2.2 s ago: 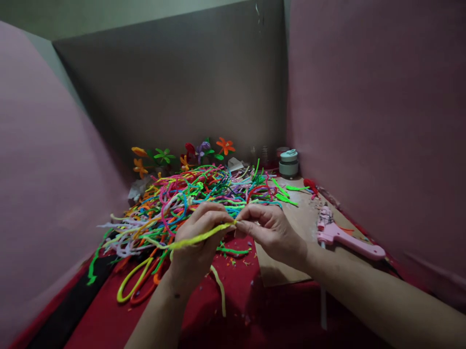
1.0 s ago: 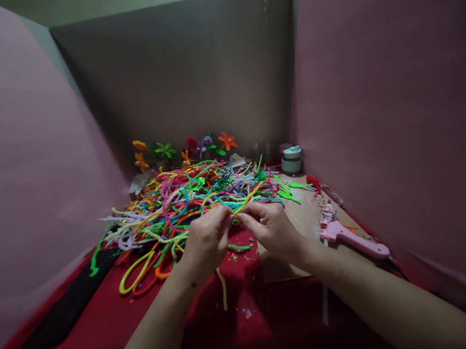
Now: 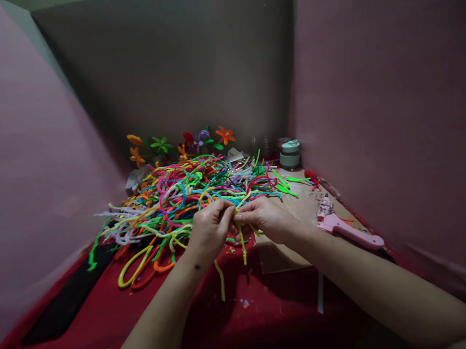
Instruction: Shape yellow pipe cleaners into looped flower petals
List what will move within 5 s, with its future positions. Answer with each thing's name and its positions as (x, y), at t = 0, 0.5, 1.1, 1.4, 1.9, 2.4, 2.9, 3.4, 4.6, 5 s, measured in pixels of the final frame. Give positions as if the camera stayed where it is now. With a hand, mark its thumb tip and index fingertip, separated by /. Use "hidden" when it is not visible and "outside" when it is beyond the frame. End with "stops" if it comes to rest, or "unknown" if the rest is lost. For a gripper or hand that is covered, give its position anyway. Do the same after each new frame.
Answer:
yellow pipe cleaner: (239, 221) (240, 216) (234, 220) (235, 220) (248, 197) (247, 198) (243, 208) (240, 211) (242, 205) (240, 202)
left hand: (234, 208)/(236, 214) (238, 208)/(235, 216) (237, 207)/(231, 217) (240, 208)/(235, 215) (239, 211)/(245, 200) (242, 216)/(252, 213) (235, 217)/(239, 221) (237, 221)/(234, 226) (242, 214)/(236, 213) (246, 217)/(241, 214)
right hand: (234, 222)/(239, 230) (228, 223)/(237, 231) (230, 220)/(236, 230) (233, 223)/(236, 227) (243, 200)/(245, 200) (244, 205)/(249, 205) (245, 213)/(249, 215) (244, 217)/(252, 221) (243, 213)/(247, 218) (240, 212)/(244, 214)

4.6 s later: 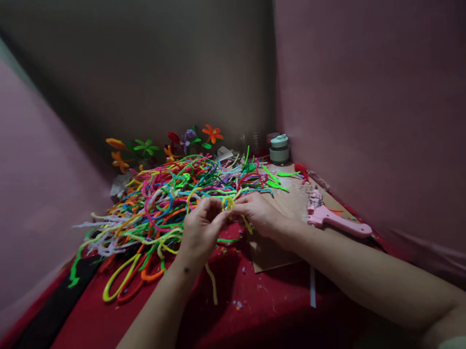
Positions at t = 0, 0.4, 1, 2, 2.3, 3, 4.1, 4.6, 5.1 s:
left hand: (230, 214)/(224, 214) (234, 217)/(229, 215) (233, 214)/(226, 207) (231, 228)/(230, 228) (236, 230)/(235, 228) (231, 215)/(233, 224) (231, 210)/(234, 220) (240, 227)/(238, 228) (232, 211)/(234, 217)
right hand: (231, 213)/(236, 218) (228, 212)/(232, 214) (226, 206)/(230, 209) (229, 209)/(235, 210) (229, 209)/(230, 212) (226, 208)/(232, 210) (228, 206)/(234, 210) (228, 201)/(236, 207) (228, 201)/(234, 204)

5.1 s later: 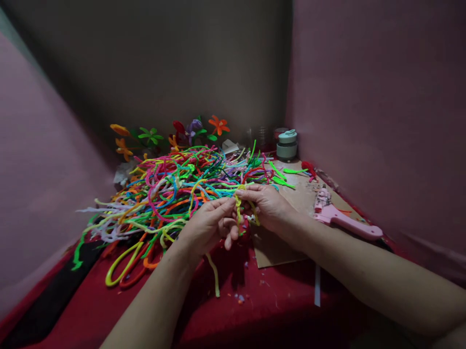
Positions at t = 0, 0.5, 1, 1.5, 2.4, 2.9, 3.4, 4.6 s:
yellow pipe cleaner: (239, 202) (235, 196) (224, 192) (229, 192) (228, 196) (229, 194) (233, 193) (233, 208)
left hand: (239, 204)/(240, 210) (238, 202)/(234, 212) (225, 196)/(222, 202) (231, 201)/(227, 207) (236, 203)/(228, 193) (238, 203)/(232, 195) (238, 204)/(238, 195) (236, 213)/(233, 218)
right hand: (235, 194)/(240, 197) (233, 195)/(239, 202) (230, 202)/(237, 207) (233, 192)/(236, 192) (231, 199)/(234, 203) (232, 200)/(234, 206) (232, 202)/(234, 205) (231, 206)/(234, 205)

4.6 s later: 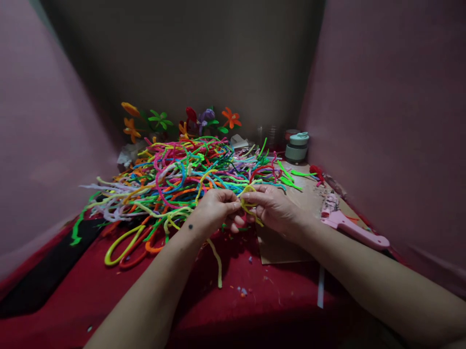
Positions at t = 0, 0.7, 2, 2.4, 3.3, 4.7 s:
left hand: (247, 206)/(244, 210) (238, 208)/(239, 208) (247, 197)/(245, 199) (246, 197)/(247, 197) (246, 194)/(242, 197) (241, 190)/(240, 196)
right hand: (243, 198)/(246, 198) (245, 193)/(248, 193) (245, 201)/(248, 207) (247, 201)/(248, 207) (247, 201)/(244, 202) (240, 201)/(247, 206)

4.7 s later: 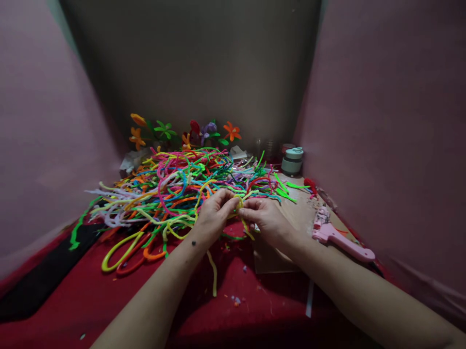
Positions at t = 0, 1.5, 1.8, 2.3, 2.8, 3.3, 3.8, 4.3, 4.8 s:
yellow pipe cleaner: (240, 206) (247, 186) (244, 193) (236, 215) (233, 210) (237, 211) (236, 218) (238, 212) (239, 207)
left hand: (239, 202)/(237, 207) (257, 226)/(248, 235) (233, 198)/(235, 193) (238, 207)/(236, 216) (232, 198)/(235, 200) (238, 204)/(236, 207) (236, 209)/(233, 214) (241, 208)/(238, 217) (232, 190)/(233, 198)
right hand: (237, 212)/(244, 217) (242, 186)/(244, 192) (242, 198)/(244, 202) (234, 219)/(237, 222) (234, 216)/(237, 220) (236, 217)/(240, 221) (236, 225)/(241, 228) (237, 220)/(240, 223) (239, 214)/(246, 218)

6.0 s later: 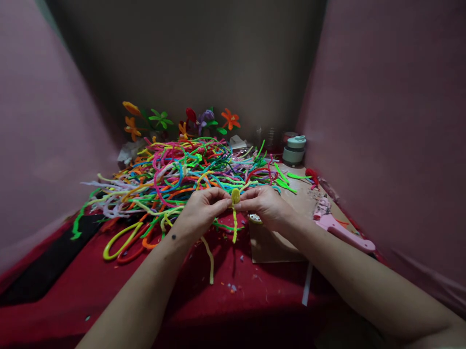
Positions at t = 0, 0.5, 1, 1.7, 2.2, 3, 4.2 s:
yellow pipe cleaner: (235, 202) (236, 202) (243, 196) (237, 197) (236, 198) (233, 203) (234, 212)
left hand: (237, 201)/(234, 205) (236, 201)/(235, 207) (234, 198)/(233, 200) (239, 206)/(237, 204) (235, 205)/(235, 202) (232, 207)/(231, 213) (226, 203)/(232, 211)
right hand: (233, 208)/(238, 208) (232, 207)/(235, 210) (234, 199)/(237, 200) (238, 200)/(238, 201) (239, 200)/(242, 205) (233, 203)/(230, 205) (235, 209)/(236, 212)

